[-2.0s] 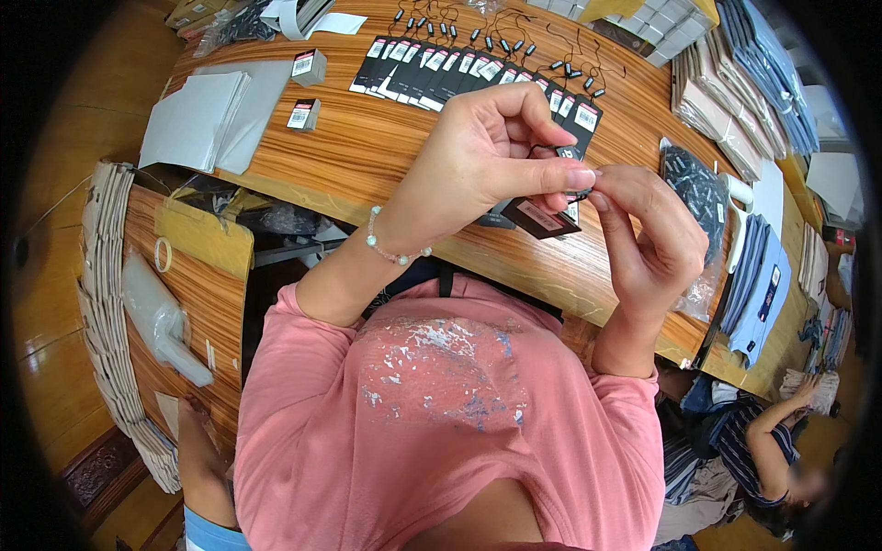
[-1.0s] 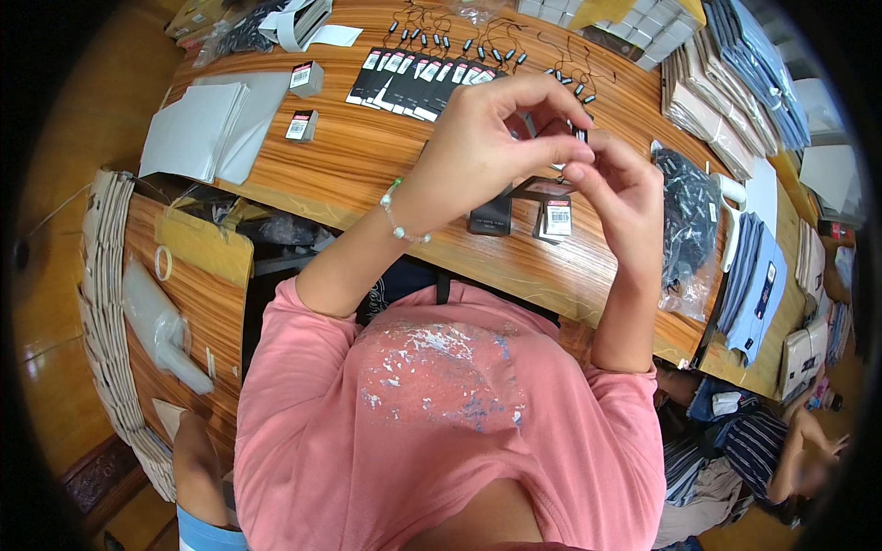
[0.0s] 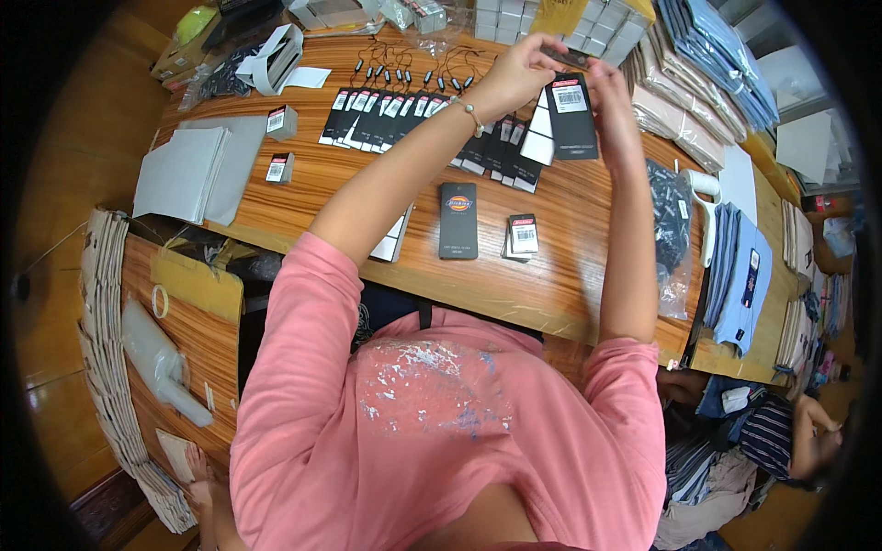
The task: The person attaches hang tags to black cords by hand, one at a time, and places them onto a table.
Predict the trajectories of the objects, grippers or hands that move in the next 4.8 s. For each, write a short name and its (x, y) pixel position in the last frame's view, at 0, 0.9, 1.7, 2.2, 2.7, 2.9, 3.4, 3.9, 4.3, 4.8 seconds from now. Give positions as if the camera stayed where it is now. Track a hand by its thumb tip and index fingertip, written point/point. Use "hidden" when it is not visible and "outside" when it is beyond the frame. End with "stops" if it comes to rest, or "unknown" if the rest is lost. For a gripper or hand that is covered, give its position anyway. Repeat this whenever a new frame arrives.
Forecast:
black hang tag set with cord: (571, 117) (570, 144) (545, 162) (529, 159) stops
left hand: (557, 75)/(569, 56) (589, 88)/(595, 88) (542, 118)/(551, 102) (498, 161)/(510, 134) (457, 155)/(451, 120) (446, 153)/(438, 115) (459, 231)/(453, 180) (457, 208)/(448, 179) (458, 203)/(450, 180) (466, 194)/(464, 190)
right hand: (589, 71)/(587, 60) (590, 124)/(593, 112) (556, 147)/(563, 135) (544, 139)/(548, 127) (533, 147)/(550, 126) (550, 152)/(568, 131) (526, 243)/(526, 216) (525, 232)/(532, 209) (530, 232)/(533, 218) (534, 224)/(535, 212)

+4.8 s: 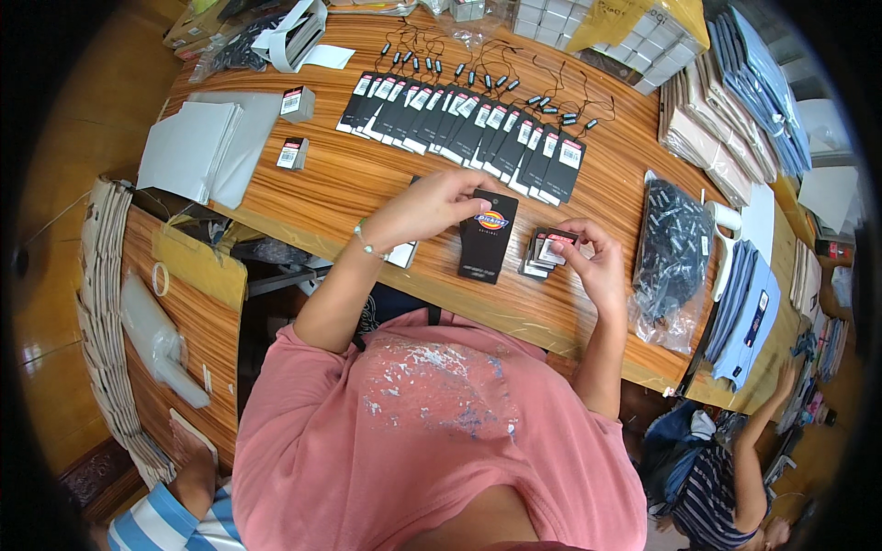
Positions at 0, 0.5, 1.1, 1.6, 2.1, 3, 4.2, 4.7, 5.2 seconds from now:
black Dickies logo tag: (487, 237) (508, 257) (519, 257) (515, 258) (513, 251) (517, 257) (493, 281) stops
small barcode tag: (554, 248) (543, 255) (526, 240) (520, 239) (514, 237) (522, 242) (498, 269) stops
left hand: (493, 209)/(490, 202) (513, 230)/(506, 220) (518, 226)/(521, 210) (516, 227)/(523, 214) (508, 224)/(513, 210) (516, 233)/(516, 211) (487, 253)/(489, 233) (486, 256)/(488, 236) (488, 259)/(498, 237)
right hand: (557, 245)/(560, 233) (540, 254)/(551, 228) (533, 245)/(551, 207) (669, 517)/(714, 523) (650, 546)/outside (530, 241)/(537, 218) (658, 323)/(659, 324) (705, 333)/(697, 333) (732, 331)/(725, 327)

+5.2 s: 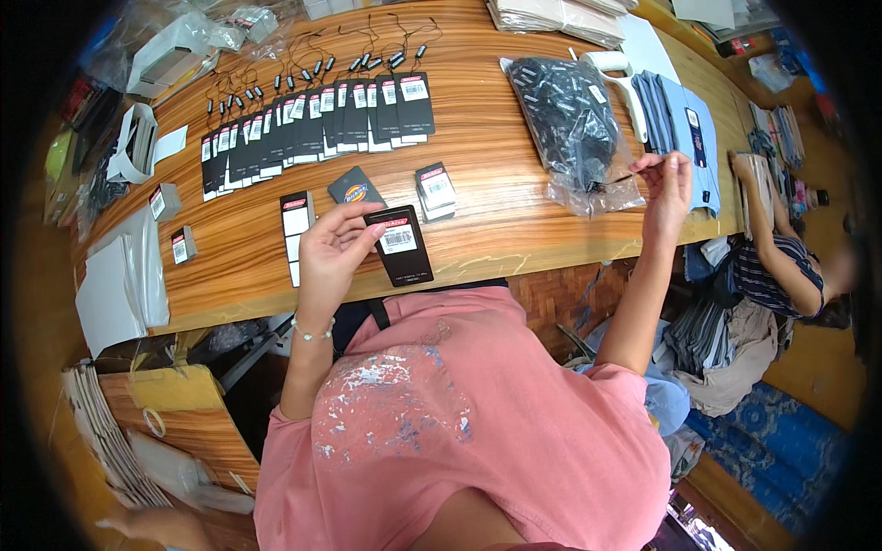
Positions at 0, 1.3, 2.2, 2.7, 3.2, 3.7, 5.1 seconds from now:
black Dickies logo tag: (401, 248) (445, 243) (381, 196) (392, 193) (388, 165) (387, 110) (384, 123)
small barcode tag: (397, 234) (447, 224) (382, 172) (390, 170) (386, 143) hidden (405, 156)
black cord with plastic seal: (611, 182) (442, 156) (409, 160) (401, 150) hidden hidden (412, 159)
left hand: (378, 228)/(376, 204) (439, 209)/(447, 189) (368, 171)/(363, 144) (380, 173)/(372, 151) (388, 159)/(376, 140) (390, 146)/(382, 125) (385, 168)/(383, 144)
right hand: (673, 156)/(664, 156) (513, 55)/(502, 42) (411, 169)/(413, 158) (410, 151)/(412, 148) (405, 136)/(407, 129) (407, 117)/(409, 112) (415, 139)/(417, 131)

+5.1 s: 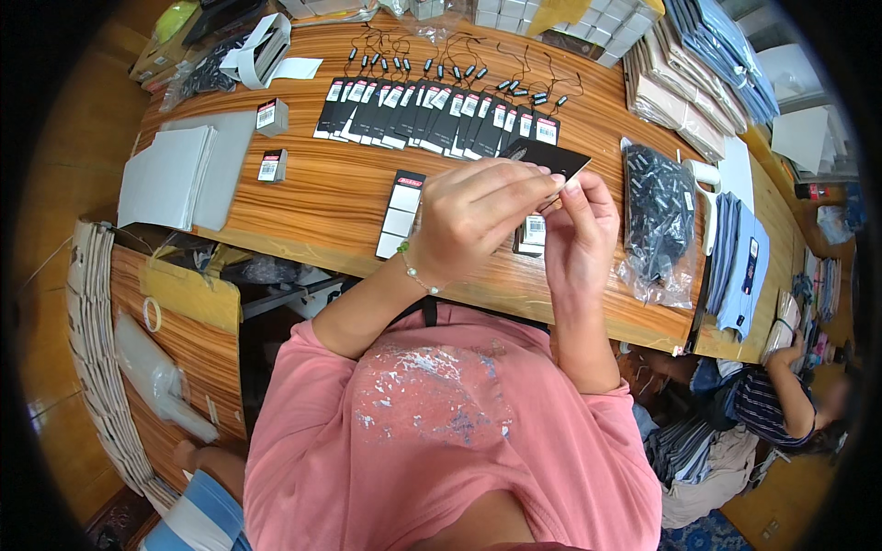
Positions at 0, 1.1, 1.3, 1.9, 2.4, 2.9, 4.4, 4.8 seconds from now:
black Dickies logo tag: (551, 160) (552, 200) (548, 205) (538, 222) (496, 232) (492, 238) (508, 227) (514, 231)
small barcode tag: (555, 194) (554, 203) (546, 209) (521, 230) (504, 218) (488, 234) (514, 229) hidden
black cord with plastic seal: (555, 198) (562, 199) (564, 201) (568, 209) (523, 212) (522, 203) (528, 197) (540, 181)
long tag with white panels: (400, 214) (400, 214) (400, 214) (400, 214) (386, 207) (382, 206) (432, 159) (454, 127)
left hand: (536, 196)/(551, 178) (540, 204)/(552, 186) (532, 214)/(548, 201) (419, 190)/(418, 150) (397, 192)/(388, 165) (385, 170)/(379, 147) (498, 201)/(512, 182) (518, 199)/(531, 186)
right hand: (566, 184)/(570, 178) (577, 197)/(568, 181) (577, 200)/(558, 203) (628, 174)/(608, 171) (558, 187)/(550, 175) (525, 206)/(530, 178) (546, 178)/(531, 159) (548, 168)/(536, 170)

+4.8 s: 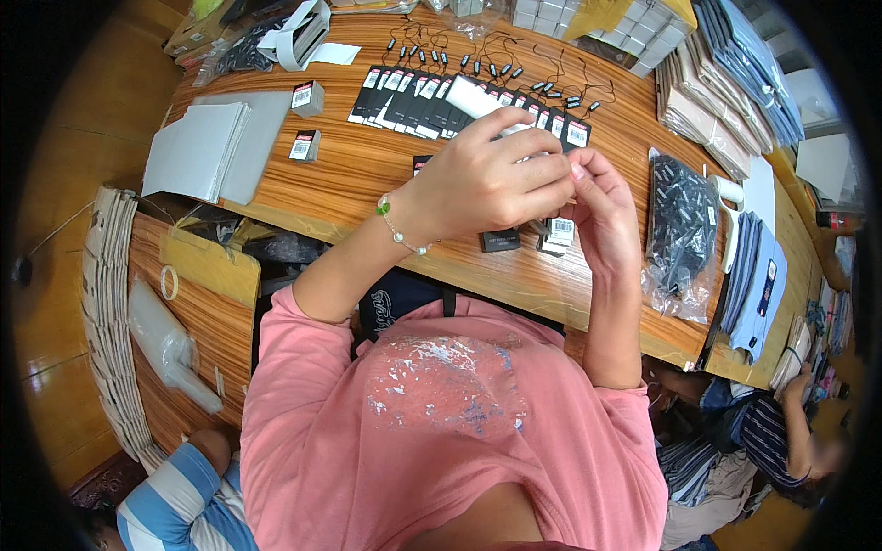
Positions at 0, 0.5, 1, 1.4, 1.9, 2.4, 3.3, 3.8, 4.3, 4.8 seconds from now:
black Dickies logo tag: (540, 225) (552, 194) (531, 160) (526, 179) (553, 139) (558, 140) (559, 177) (557, 142) (534, 137) (517, 180)
small barcode tag: hidden hidden hidden hidden hidden hidden (568, 162) (547, 137) (518, 138) (514, 153)
black cord with plastic seal: (569, 177) (587, 156) (574, 146) (597, 143) (571, 152) (590, 118) (600, 124) (524, 127) (518, 122) (514, 124)
long tag with white panels: (493, 113) (539, 161) (536, 140) (527, 130) (512, 135) (532, 195) (549, 184) (571, 143) (548, 139) (533, 189)
left hand: (547, 193)/(560, 181) (539, 146)/(547, 129) (534, 175)/(535, 141) (518, 159)/(525, 136) (538, 158)/(531, 114) (554, 191)/(567, 145) (554, 173)/(543, 139) (515, 135)/(512, 120) (506, 126)/(503, 110) (506, 118)/(511, 98)
right hand: (577, 167)/(566, 168) (640, 140)/(630, 135) (643, 145)/(629, 131) (663, 141)/(649, 128) (599, 157)/(604, 150) (595, 114)/(598, 109) (616, 103)/(618, 100) (666, 132)/(670, 119) (567, 155)/(557, 130) (554, 176)/(543, 163)

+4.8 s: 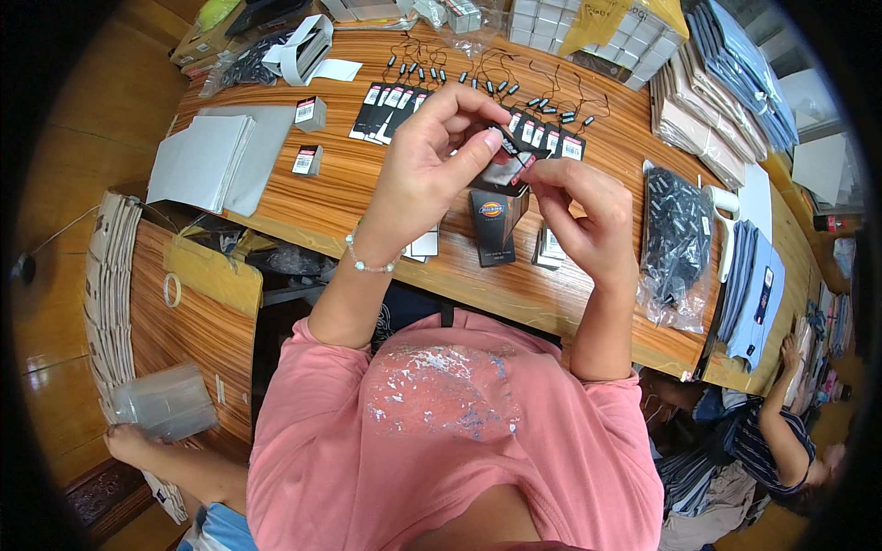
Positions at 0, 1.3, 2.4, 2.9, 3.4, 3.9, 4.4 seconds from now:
black Dickies logo tag: (507, 196) (534, 209) (536, 252) (520, 245) (528, 249) (523, 239) (518, 233)
small barcode tag: (504, 169) (532, 203) (536, 247) (522, 241) (529, 245) (523, 237) (519, 229)
black cord with plastic seal: (504, 142) (537, 149) (546, 213) (550, 208) (554, 208) (555, 210) (549, 203)
long tag with white panels: (517, 204) (538, 213) (541, 257) (525, 249) (532, 253) (527, 243) (523, 237)
left hand: (496, 136)/(501, 117) (525, 147)/(529, 124) (536, 208)/(538, 192) (537, 201)/(542, 188) stops
right hand: (544, 191)/(532, 179) (560, 166)/(575, 152) (557, 233)/(568, 210) (575, 229)/(573, 206) (568, 224)/(571, 208) (568, 220)/(572, 211) (566, 214)/(567, 202)

